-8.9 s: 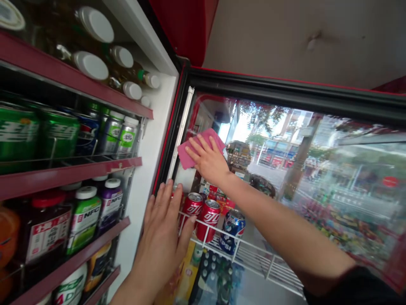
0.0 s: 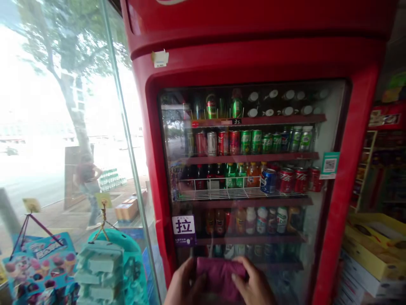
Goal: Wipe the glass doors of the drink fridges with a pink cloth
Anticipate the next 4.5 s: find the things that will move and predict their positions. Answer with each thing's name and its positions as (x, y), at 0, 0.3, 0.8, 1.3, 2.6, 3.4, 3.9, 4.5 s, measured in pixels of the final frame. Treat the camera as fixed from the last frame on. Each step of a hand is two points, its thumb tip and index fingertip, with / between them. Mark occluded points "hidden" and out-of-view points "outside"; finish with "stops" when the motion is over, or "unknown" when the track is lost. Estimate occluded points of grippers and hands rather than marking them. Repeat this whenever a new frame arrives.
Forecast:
pink cloth: (220, 274) (206, 182) (194, 142) (173, 145) (201, 136) (234, 132) (262, 130) (292, 130)
left hand: (208, 260)/(204, 261) (193, 182)/(190, 183) (186, 136)/(185, 134) (169, 145)/(170, 135) (184, 157)/(178, 136) (192, 156)/(192, 136) (221, 154)/(219, 132) (223, 153)/(222, 132)
right hand: (230, 262)/(228, 258) (220, 178)/(218, 172) (198, 139)/(194, 136) (175, 161)/(169, 145) (200, 150)/(198, 132) (232, 148)/(232, 128) (255, 145)/(257, 126) (284, 139)/(294, 121)

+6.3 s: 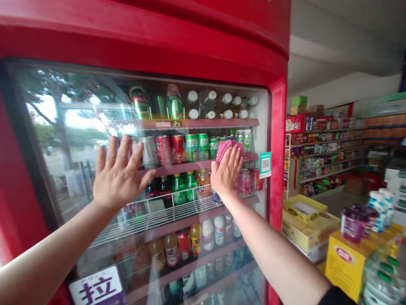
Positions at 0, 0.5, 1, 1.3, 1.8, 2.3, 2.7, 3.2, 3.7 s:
pink cloth: (229, 152) (204, 151) (191, 169) (175, 172) (125, 138) (102, 171) (97, 169) (99, 214) (139, 204)
left hand: (155, 171)/(143, 143) (154, 172)/(141, 144) (149, 171)/(142, 144) (133, 176)/(139, 151) (66, 171)/(67, 134) (58, 178)/(55, 134) (43, 182)/(52, 132) (57, 180)/(61, 136) (78, 214)/(62, 177)
right hand: (212, 163)/(226, 147) (191, 168)/(196, 148) (185, 184)/(183, 166) (164, 190)/(166, 170) (116, 162)/(109, 136) (90, 194)/(66, 174) (59, 186)/(51, 163) (86, 241)/(75, 218) (123, 229)/(119, 208)

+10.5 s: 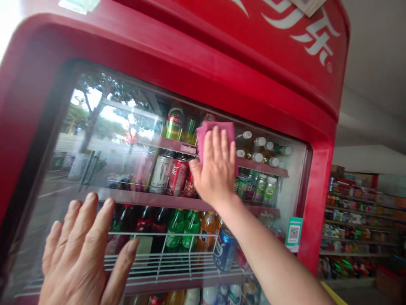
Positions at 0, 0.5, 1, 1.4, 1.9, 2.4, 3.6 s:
pink cloth: (215, 140) (208, 144) (137, 197) (121, 139) (93, 149) (58, 136) (22, 275)
right hand: (189, 163)/(206, 134) (185, 166)/(198, 136) (112, 235)/(105, 198) (86, 174)/(91, 134) (74, 182)/(49, 147) outside/(59, 140) outside

